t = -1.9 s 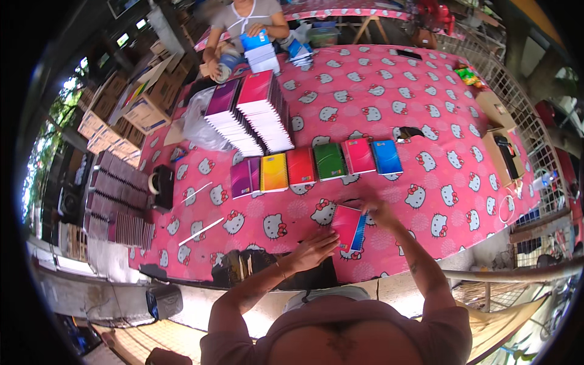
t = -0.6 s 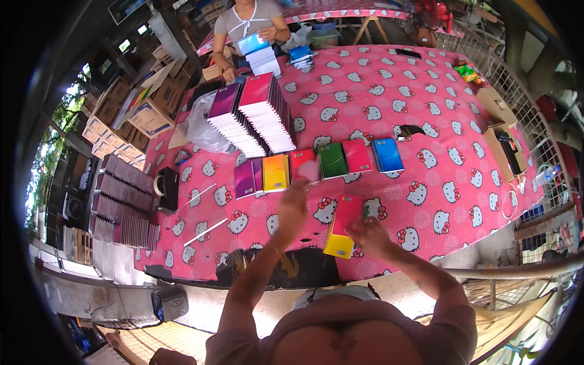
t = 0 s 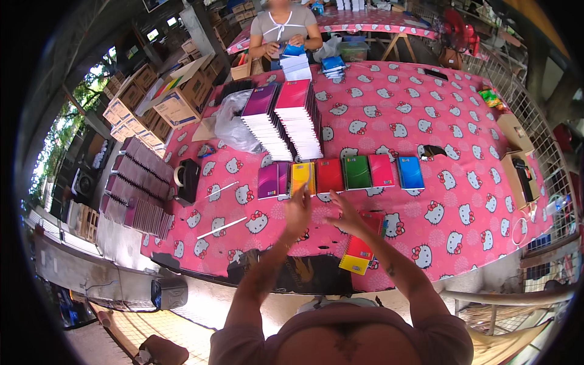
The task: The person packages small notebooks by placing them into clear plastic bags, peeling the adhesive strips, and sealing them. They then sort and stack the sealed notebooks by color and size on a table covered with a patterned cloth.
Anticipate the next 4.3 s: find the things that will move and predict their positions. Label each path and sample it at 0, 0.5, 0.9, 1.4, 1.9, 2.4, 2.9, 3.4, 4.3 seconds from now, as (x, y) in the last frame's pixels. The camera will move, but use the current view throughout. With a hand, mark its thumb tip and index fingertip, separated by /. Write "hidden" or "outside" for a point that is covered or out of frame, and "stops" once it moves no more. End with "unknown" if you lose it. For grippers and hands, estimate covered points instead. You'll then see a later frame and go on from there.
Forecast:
stack of assorted spiral notebooks: (363, 243) (363, 243) (363, 243) (363, 243) (363, 243) (363, 243) (363, 243) (331, 247) (278, 260)
yellow spiral notebook: (303, 178) (419, 205) (437, 204) (408, 235) (361, 249) (352, 261) (352, 261) hidden hidden
purple spiral notebook: (268, 182) (281, 178) (369, 220) (359, 248) (373, 248) (373, 248) hidden hidden hidden
green spiral notebook: (357, 172) (357, 172) (357, 172) (357, 172) (353, 172) (353, 147) (374, 241) hidden hidden
purple spiral notebook: hidden hidden (272, 182) (272, 182) (272, 182) (258, 180) (356, 256) (327, 250) hidden
left hand: (307, 200)/(307, 190) (292, 205)/(292, 191) (369, 232)/(384, 213) (374, 220)/(364, 218) (345, 245)/(330, 231) (256, 185)/(248, 182) (360, 234)/(368, 229) (307, 263)/(307, 246) (280, 272)/(279, 238)
right hand: (323, 212)/(326, 193) (423, 204)/(421, 197) (436, 206)/(441, 191) (413, 230)/(409, 219) (360, 179)/(361, 168) (363, 150)/(368, 137) (376, 230)/(386, 221) (330, 237)/(336, 229) (278, 273)/(304, 241)

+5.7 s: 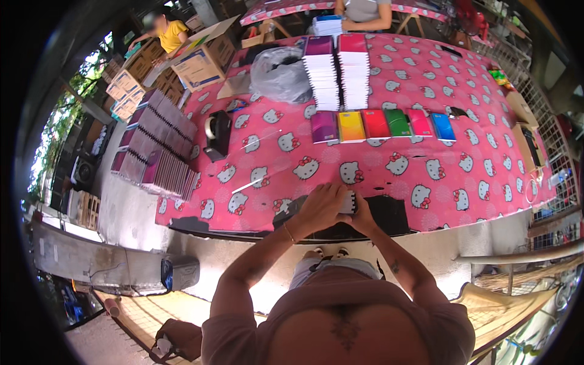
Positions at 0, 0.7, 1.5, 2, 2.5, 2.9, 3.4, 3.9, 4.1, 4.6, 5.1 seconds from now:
stack of assorted spiral notebooks: (345, 203) (275, 174) stops
clear plastic wrapper: hidden hidden hidden (273, 204) (273, 204) (270, 197) (273, 184) (277, 171) (277, 170) (272, 168) (268, 171)
left hand: (347, 225)/(342, 187) (268, 164)/(268, 173) (265, 174)/(266, 170) (259, 208)/(259, 203) (260, 215)/(262, 209) (254, 204)/(255, 199) (252, 172)/(253, 172) (280, 145)/(279, 142) (278, 143)/(277, 140) (273, 152)/(273, 151) (271, 179)/(274, 177)
right hand: (333, 220)/(340, 194) (298, 218)/(302, 195) (292, 173)/(297, 165) (298, 206)/(298, 204) (295, 212)/(296, 205) (295, 205)/(294, 196) (273, 213)/(270, 194) (271, 204)/(268, 185) (273, 203)/(269, 184) (273, 201)/(267, 183) (275, 199)/(273, 183)

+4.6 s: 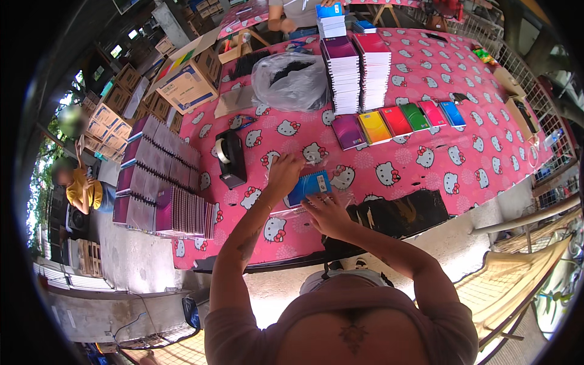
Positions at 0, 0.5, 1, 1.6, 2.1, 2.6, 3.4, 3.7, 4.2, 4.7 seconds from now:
stack of assorted spiral notebooks: (308, 188) (308, 191) (304, 192) (307, 191) (308, 189) (306, 192) (297, 187) (298, 186) (299, 188) (291, 193)
clear plastic wrapper: (308, 185) (304, 189) (304, 192) (305, 191) (306, 190) (306, 192) (297, 187) (298, 186) (299, 188) (291, 193)
left hand: (300, 168)/(300, 166) (306, 198)/(309, 195) (294, 175)/(294, 169) (225, 171)/(224, 172) (244, 191)/(245, 192) (310, 204)/(297, 207) (306, 202)/(283, 188) (267, 195)/(249, 187) (233, 180)/(234, 179) (278, 192)/(279, 183)
right hand: (313, 220)/(304, 203) (313, 217)/(308, 201) (321, 202)/(315, 192) (326, 207)/(320, 195) (323, 206)/(318, 197) (317, 206)/(315, 194) (313, 195)/(309, 170) (311, 184)/(309, 163) (292, 200)/(286, 186) (285, 204)/(279, 188)

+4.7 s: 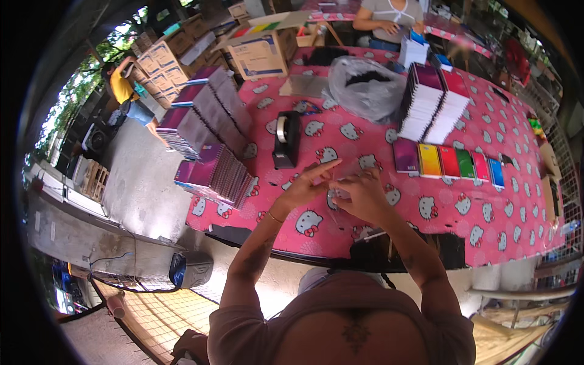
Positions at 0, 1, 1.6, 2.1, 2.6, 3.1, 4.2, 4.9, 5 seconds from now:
stack of assorted spiral notebooks: (343, 193) (349, 191) (352, 193) (353, 193) (352, 193) (353, 191) (356, 189) (375, 205) (365, 207)
clear plastic wrapper: (343, 193) (349, 191) (352, 193) (353, 193) (352, 193) (353, 191) (356, 189) (375, 205) (365, 207)
left hand: (333, 188)/(338, 179) (344, 184)/(346, 170) (346, 191)/(345, 172) (347, 187)/(342, 170) (277, 149)/(275, 151) (286, 165)/(287, 163) (362, 194)/(348, 167) (309, 169)/(304, 164) (279, 153)/(272, 149)
right hand: (337, 202)/(337, 184) (352, 184)/(349, 168) (356, 196)/(352, 173) (355, 187)/(356, 171) (353, 187)/(356, 174) (358, 187)/(361, 173) (360, 230)/(360, 221) (383, 193)/(383, 181) (368, 204)/(374, 188)

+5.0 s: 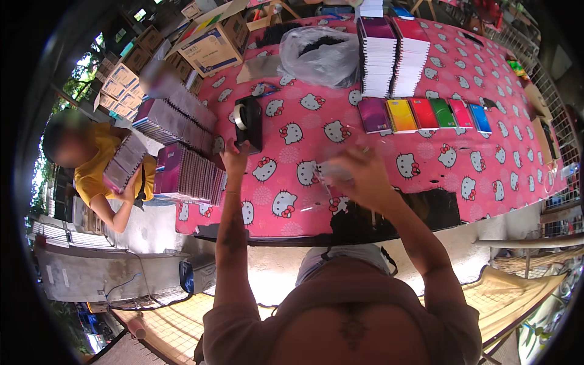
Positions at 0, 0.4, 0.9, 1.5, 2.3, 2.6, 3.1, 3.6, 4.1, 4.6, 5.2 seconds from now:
stack of assorted spiral notebooks: (336, 176) (341, 176) (334, 170) (350, 177) (343, 181) (341, 176) (343, 173) (349, 173) (340, 173) (315, 164) hidden
clear plastic wrapper: (336, 176) (341, 176) (334, 170) (350, 177) (343, 181) (341, 176) (343, 173) (349, 173) (340, 173) (315, 164) hidden
left hand: (249, 138)/(242, 135) (250, 142)/(251, 143) (322, 164)/(327, 150) (349, 162)/(359, 150) (338, 181)/(341, 168) (336, 167)/(335, 160) (263, 132)/(260, 134) (239, 149)/(240, 148) (340, 159)/(337, 161) (295, 162)/(286, 155) (227, 154)/(226, 155)
right hand: (337, 172)/(340, 154) (325, 178)/(331, 169) (324, 179)/(324, 165) (351, 191)/(349, 175) (350, 182)/(349, 170) (347, 170)/(348, 152) (349, 166)/(353, 152) (346, 167)/(350, 153) (348, 167)/(351, 149) (368, 195)/(369, 173) (356, 194)/(357, 185)

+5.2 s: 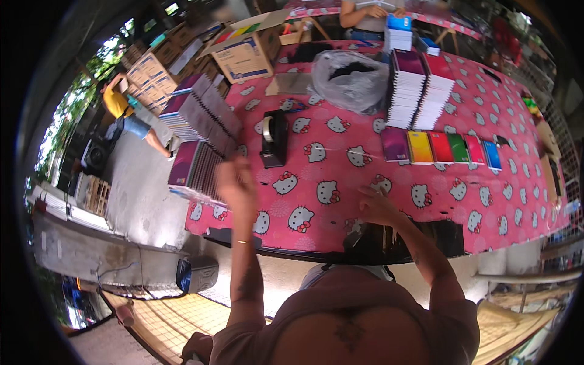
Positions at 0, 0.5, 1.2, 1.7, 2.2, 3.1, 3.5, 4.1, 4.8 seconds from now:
blue spiral notebook: (492, 155) (492, 155) (503, 153) (530, 178) stops
pink spiral notebook: (475, 150) (475, 150) (479, 149) (497, 183) (494, 180) (494, 180) hidden hidden hidden
green spiral notebook: (458, 148) (458, 148) (458, 148) (458, 148) (456, 151) (497, 187) (497, 187) hidden hidden
red spiral notebook: (441, 147) (441, 147) (441, 147) (441, 147) (437, 141) (437, 148) (470, 157) (494, 188) (494, 188)
yellow spiral notebook: (420, 147) (420, 147) (420, 147) (420, 147) (420, 147) (420, 147) (420, 147) (406, 148) (435, 160)
left hand: (245, 170)/(243, 170) (345, 205)/(338, 182) (471, 159)/(465, 152) (477, 187)/(482, 170) (442, 148)/(435, 136) (436, 140)/(428, 132) (464, 153)/(468, 139) (402, 148)/(388, 142) (433, 154)/(424, 148)
right hand: (363, 218)/(365, 209) (400, 204)/(403, 197) (485, 156)/(482, 145) (491, 172)/(490, 169) (453, 147)/(452, 135) (460, 163)/(458, 155) (469, 170)/(474, 161) (489, 212)/(496, 203) (479, 206)/(485, 198)

